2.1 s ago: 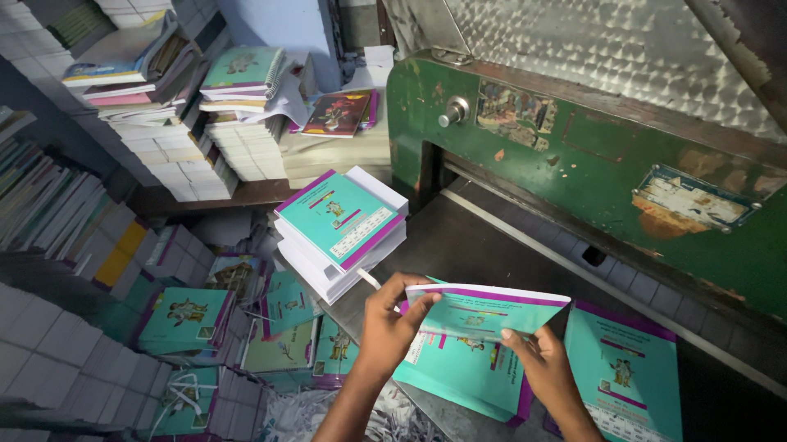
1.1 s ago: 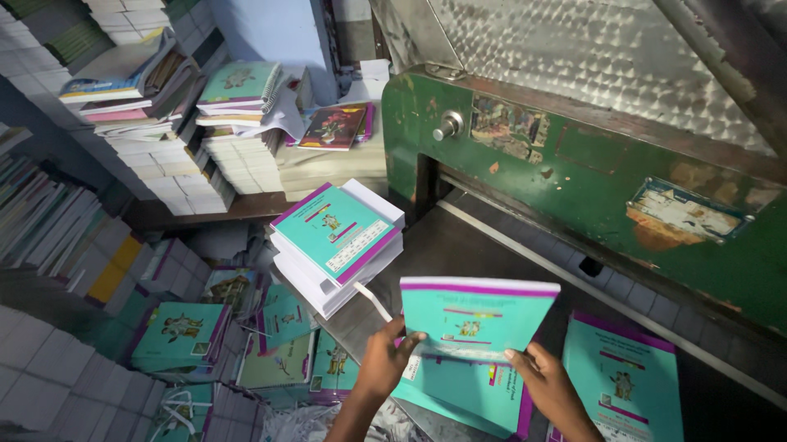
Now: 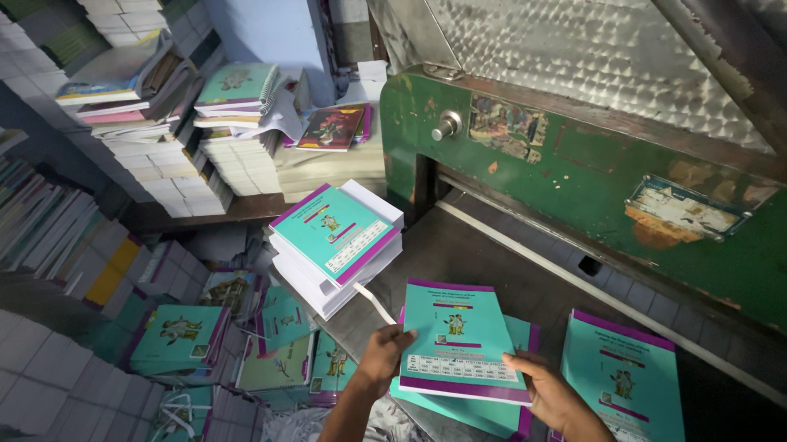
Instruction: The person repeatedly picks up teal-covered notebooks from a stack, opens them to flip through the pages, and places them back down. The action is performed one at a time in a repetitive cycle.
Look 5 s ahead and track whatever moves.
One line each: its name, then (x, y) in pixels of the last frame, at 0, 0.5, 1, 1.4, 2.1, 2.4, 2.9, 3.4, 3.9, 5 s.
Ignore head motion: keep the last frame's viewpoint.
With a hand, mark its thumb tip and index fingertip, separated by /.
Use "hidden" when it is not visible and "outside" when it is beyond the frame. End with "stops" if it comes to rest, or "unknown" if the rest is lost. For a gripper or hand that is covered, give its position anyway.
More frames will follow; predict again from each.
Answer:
teal notebook with purple edges: (457, 336) (456, 330) (460, 313) (468, 314) (502, 336) (538, 346) (632, 384) (640, 394) (631, 393) (621, 389)
left hand: (413, 331)/(419, 336) (411, 335)/(415, 333) (421, 330)/(412, 317) (445, 329)/(426, 306) (467, 338)/(461, 325) (498, 342)/(487, 323) (509, 348)/(506, 335) (461, 358)/(459, 338) (455, 365)/(460, 347) (457, 375)/(463, 356)
right hand: (508, 358)/(493, 357) (502, 355)/(489, 354) (502, 346)/(491, 331) (509, 347)/(504, 327) (563, 372)/(560, 363) (584, 418)/(578, 383) (676, 439)/(680, 410) outside/(692, 431) (669, 433)/(674, 429) (646, 437)/outside

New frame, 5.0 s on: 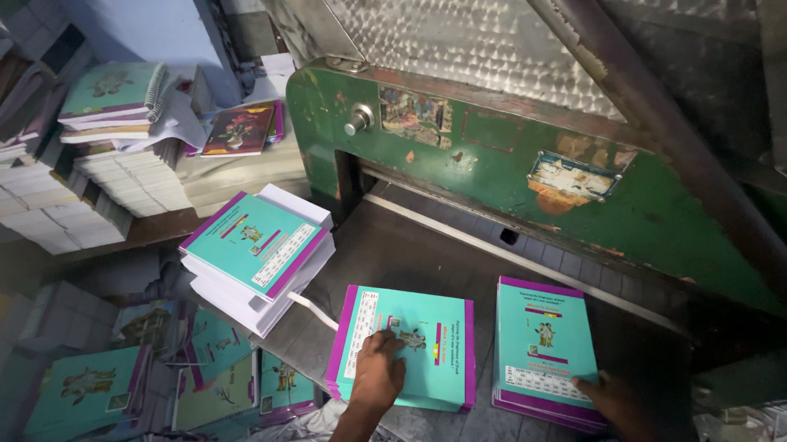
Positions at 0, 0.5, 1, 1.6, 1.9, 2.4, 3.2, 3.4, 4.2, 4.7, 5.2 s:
teal notebook with purple edges: (405, 344) (405, 344) (405, 344) (405, 344) (405, 344) (392, 338) (393, 330) (390, 350) (412, 280) (393, 286) (393, 311)
left hand: (400, 364)/(402, 344) (397, 366)/(401, 344) (391, 373)/(395, 346) (380, 399)/(392, 347) (378, 394)/(392, 347) (384, 396)/(392, 352) (393, 371)/(405, 357) (386, 356)/(402, 339) (377, 299)/(380, 291) (355, 293)/(362, 288) (366, 342)/(369, 318)
right hand: (568, 376)/(586, 386) (527, 353)/(539, 328) (428, 402)/(425, 351) (438, 395)/(425, 354) (435, 398)/(425, 357) (436, 395)/(425, 357) (437, 379)/(429, 350) (443, 362)/(440, 338) (467, 307)/(509, 276) (440, 346)/(439, 328) (440, 357)/(441, 351)

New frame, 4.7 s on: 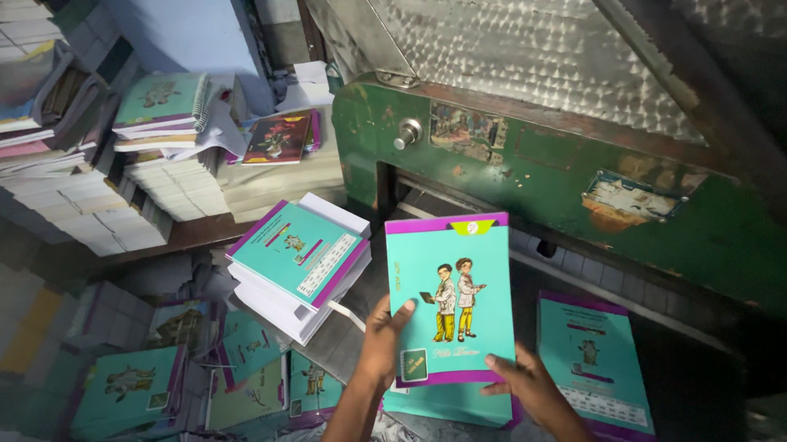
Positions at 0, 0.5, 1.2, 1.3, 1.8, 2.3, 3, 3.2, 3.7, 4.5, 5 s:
teal notebook with purple edges: (451, 298) (445, 323) (445, 326) (445, 327) (446, 327) (447, 328) (447, 326) (448, 324) (453, 304) (467, 324) (463, 334)
left hand: (412, 304)/(418, 298) (417, 352)/(417, 328) (417, 361)/(416, 336) (418, 361)/(416, 333) (417, 360)/(419, 332) (417, 360)/(419, 334) (418, 361)/(418, 335) (419, 361)/(420, 334) (414, 328)/(411, 309) (411, 326)/(415, 318) (417, 331)/(419, 318)
right hand: (492, 359)/(488, 341) (487, 370)/(485, 363) (486, 370)/(480, 364) (486, 370)/(479, 364) (499, 353)/(474, 366) (496, 360)/(481, 356) (495, 362)/(496, 355) (497, 362)/(494, 354) (506, 351)/(495, 338) (506, 334)/(505, 328) (503, 341)/(504, 337)

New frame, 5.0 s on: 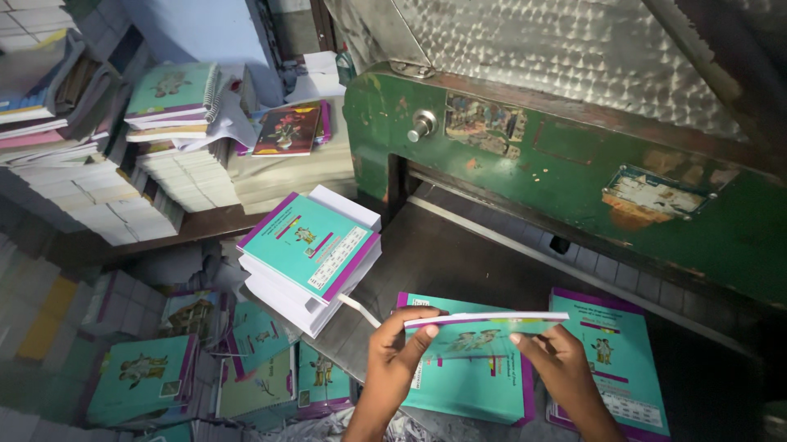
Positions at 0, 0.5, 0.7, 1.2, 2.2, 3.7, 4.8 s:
teal notebook with purple edges: (480, 333) (477, 332) (478, 332) (478, 332) (482, 334) (462, 325) (466, 326)
left hand: (435, 330)/(437, 316) (432, 323)/(435, 315) (432, 324)/(436, 317) (441, 320)/(444, 305) (458, 322)/(458, 313) (382, 328)/(379, 323) (403, 342)/(405, 333)
right hand: (519, 341)/(520, 337) (516, 338)/(516, 336) (515, 338)/(516, 335) (514, 339)/(518, 340) (512, 342)/(513, 336) (516, 331)/(521, 315) (531, 321)/(538, 295)

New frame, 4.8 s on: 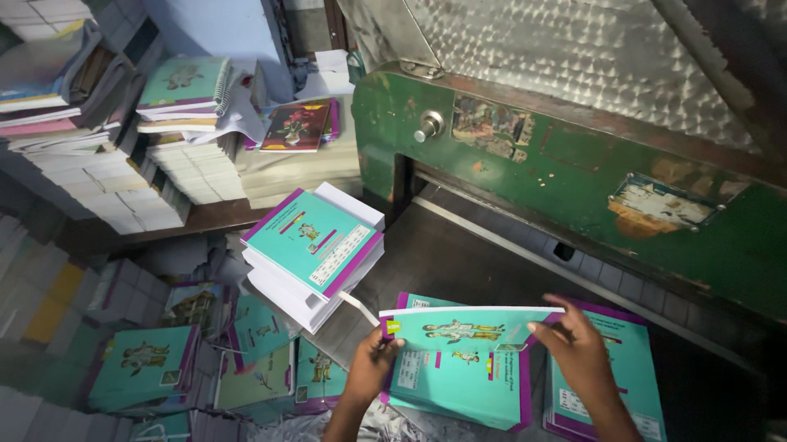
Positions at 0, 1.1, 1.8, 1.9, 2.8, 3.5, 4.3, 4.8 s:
left hand: (403, 343)/(406, 334) (403, 341)/(403, 329) (402, 342)/(403, 327) (402, 342)/(403, 328) (402, 343)/(403, 329) (400, 333)/(401, 319) (407, 336)/(412, 333) (412, 339)/(424, 345)
right hand: (534, 327)/(542, 301) (525, 342)/(525, 349) (518, 355)/(517, 355) (518, 355)/(516, 353) (517, 354)/(518, 346) (540, 362)/(539, 363) (534, 333)/(533, 313) (516, 338)/(514, 324)

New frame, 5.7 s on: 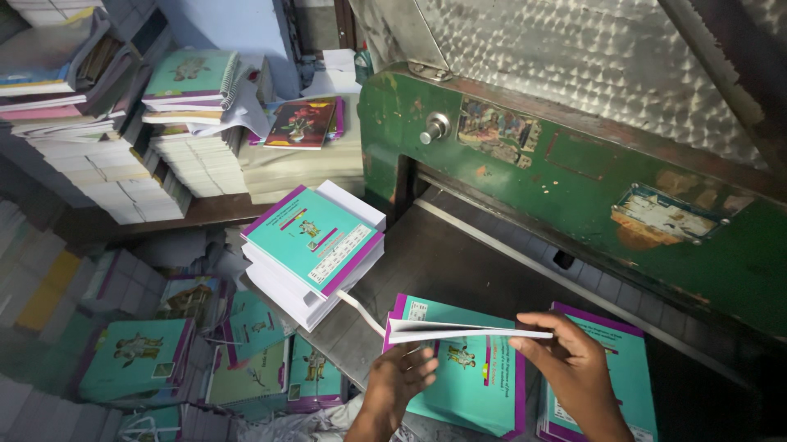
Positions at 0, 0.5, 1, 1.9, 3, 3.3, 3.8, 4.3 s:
teal notebook with purple edges: (465, 331) (452, 350) (440, 337) (451, 340) (444, 354) stops
left hand: (400, 343)/(420, 343) (398, 327)/(425, 331) (397, 320)/(400, 300) (420, 345)/(412, 317) (414, 354)/(401, 323) stops
right hand: (517, 344)/(520, 322) (515, 378)/(517, 372) (535, 375)/(532, 349) (509, 379)/(506, 362) (499, 395)/(496, 370) stops

